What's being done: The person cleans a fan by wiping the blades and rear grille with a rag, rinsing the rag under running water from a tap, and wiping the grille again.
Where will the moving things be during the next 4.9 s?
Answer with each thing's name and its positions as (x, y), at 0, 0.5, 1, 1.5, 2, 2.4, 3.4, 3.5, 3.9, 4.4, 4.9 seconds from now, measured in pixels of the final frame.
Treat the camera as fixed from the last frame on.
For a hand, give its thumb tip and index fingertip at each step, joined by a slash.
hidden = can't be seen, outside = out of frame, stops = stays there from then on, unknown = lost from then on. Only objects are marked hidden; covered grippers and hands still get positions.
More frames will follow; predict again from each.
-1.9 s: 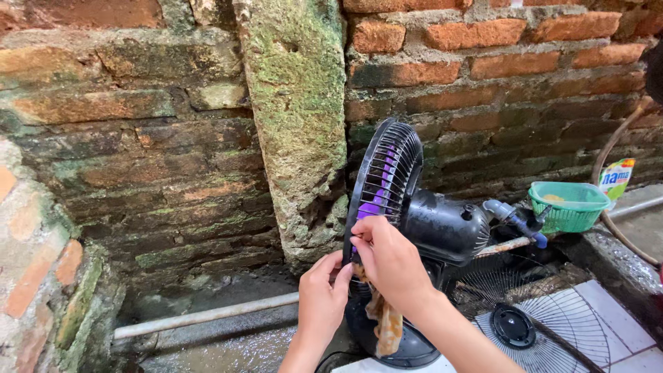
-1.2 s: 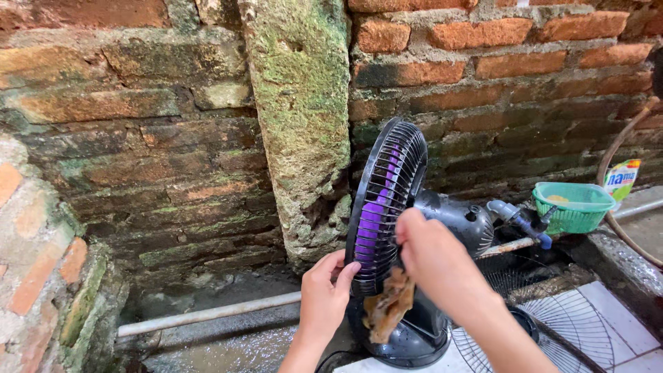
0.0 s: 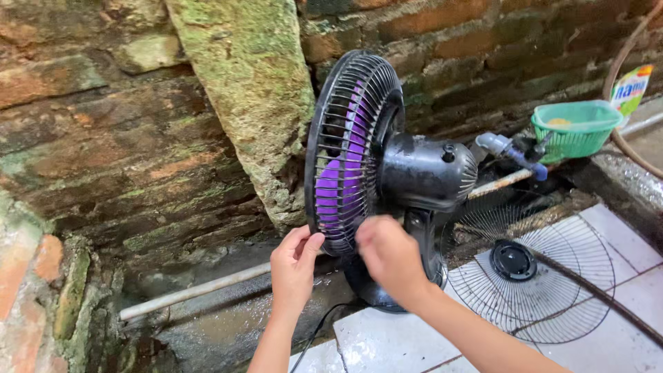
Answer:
brown and dark cleaning rag: (352, 283) (352, 297) (352, 271) (336, 276) (380, 282) (384, 300) (380, 279) (377, 282) (386, 292) (377, 290) (353, 301)
left hand: (320, 237)/(322, 228) (329, 239)/(331, 230) (329, 239)/(330, 230) (323, 241)/(324, 232) (319, 244)/(311, 229) (374, 275)/(374, 273) (334, 249)/(331, 233) (334, 249)/(333, 235) (330, 251)/(332, 237) stops
right hand: (364, 241)/(366, 236) (359, 235)/(362, 225) (345, 230)/(358, 213) (328, 252)/(326, 238) (396, 244)/(404, 238) (380, 265)/(384, 259) (366, 248)/(362, 236) (364, 250)/(360, 238) (371, 252)/(363, 237) (367, 258)/(358, 242) (346, 274)/(340, 263)

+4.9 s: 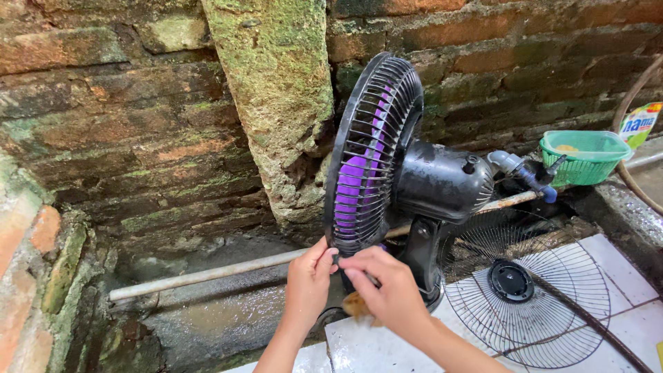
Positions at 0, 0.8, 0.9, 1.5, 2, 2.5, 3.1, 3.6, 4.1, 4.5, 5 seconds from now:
brown and dark cleaning rag: (357, 304) (363, 299) (369, 299) (400, 290) (390, 292) (395, 292) hidden hidden (390, 293) (383, 294) (376, 290)
right hand: (352, 275)/(346, 264) (368, 264)/(354, 245) (373, 269)/(355, 247) (399, 248)/(393, 233) (388, 257)/(373, 242) (398, 248)/(384, 233) (359, 268)/(346, 248) (360, 271)/(346, 249) (392, 253)/(386, 239) (377, 255)/(377, 246) (368, 259)/(378, 245)

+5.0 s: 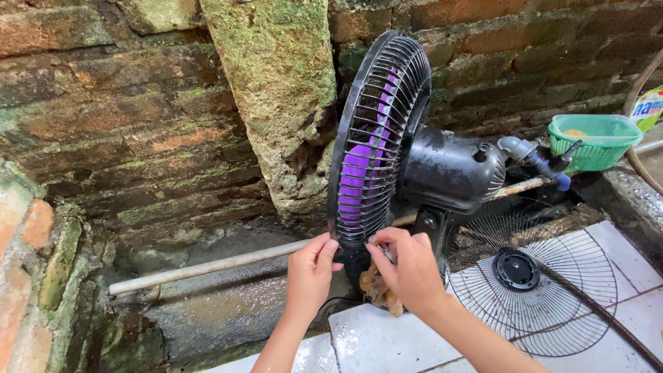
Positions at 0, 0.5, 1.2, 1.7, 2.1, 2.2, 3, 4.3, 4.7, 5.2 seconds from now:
brown and dark cleaning rag: (379, 283) (384, 288) (399, 276) (376, 301) (369, 297) (369, 299) (362, 293) (378, 281) (379, 279) (365, 304)
left hand: (335, 241)/(338, 234) (335, 243)/(341, 235) (335, 242)/(340, 234) (338, 240)/(342, 235) (338, 242)/(343, 237) (339, 242)/(344, 238) (339, 244)/(343, 238) (346, 252)/(346, 244) (345, 252)/(346, 246) (340, 253)/(345, 241)
right hand: (370, 251)/(380, 236) (378, 244)/(390, 233) (419, 219)/(428, 208) (353, 257)/(355, 251) (359, 248)/(372, 249) (348, 253)/(361, 253) (366, 253)/(382, 243) (388, 234)/(408, 234) (389, 235)/(408, 232) (360, 275)/(368, 273)

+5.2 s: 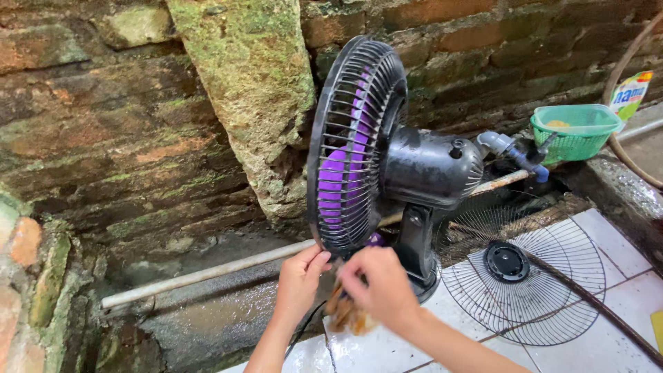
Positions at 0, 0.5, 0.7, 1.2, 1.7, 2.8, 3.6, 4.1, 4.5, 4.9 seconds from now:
brown and dark cleaning rag: (349, 306) (344, 291) (347, 291) (341, 295) (344, 296) (361, 288) (364, 279) (360, 280) (357, 294) (350, 307)
left hand: (326, 256)/(330, 243) (326, 255)/(330, 244) (327, 255)/(333, 244) (327, 254)/(331, 245) (327, 254)/(331, 246) (330, 255)/(329, 248) (332, 254)/(331, 250) (330, 255)/(329, 250) (329, 256)/(327, 257) (325, 253)/(331, 246)
right hand: (345, 277)/(352, 274) (336, 256)/(348, 255) (348, 254)/(372, 242) (342, 248)/(341, 266) (347, 252)/(336, 269) (364, 245)/(367, 243) (372, 232)/(376, 232) (371, 239)/(371, 234) (356, 254)/(357, 251) (355, 262)/(358, 262)

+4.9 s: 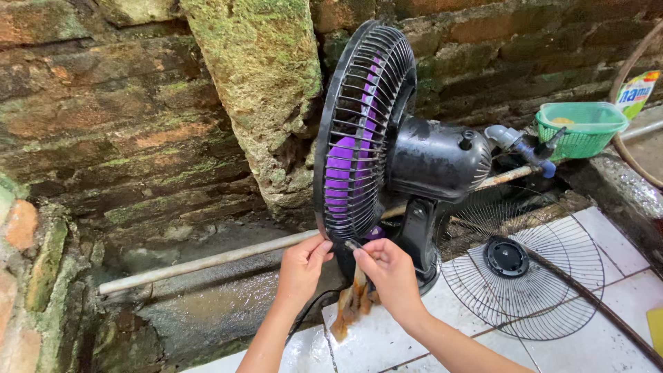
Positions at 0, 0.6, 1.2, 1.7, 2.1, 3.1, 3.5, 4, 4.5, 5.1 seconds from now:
brown and dark cleaning rag: (353, 297) (340, 279) (331, 280) (337, 287) (346, 276) (381, 268) (374, 271) (371, 269) (346, 281) (342, 283)
right hand: (358, 252)/(361, 253) (355, 240)/(343, 245) (339, 245)/(336, 250) (342, 244)/(328, 252) (363, 241)/(349, 245) (381, 220)/(376, 231) (374, 224)/(375, 227) (375, 223)/(379, 226) (353, 248)/(344, 250) (351, 240)/(338, 248)

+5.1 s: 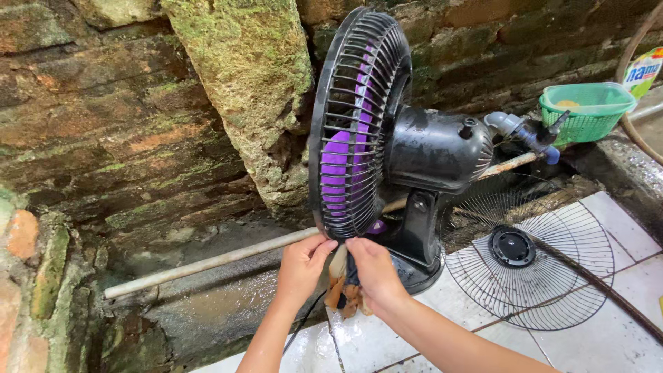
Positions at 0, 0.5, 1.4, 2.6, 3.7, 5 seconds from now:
brown and dark cleaning rag: (344, 283) (341, 281) (350, 285) (368, 263) (367, 259) (335, 279)
right hand: (351, 239)/(338, 247) (347, 240)/(336, 244) (363, 249)/(352, 254) (372, 220)/(368, 222) (374, 217)/(373, 219) (335, 254)/(338, 255)

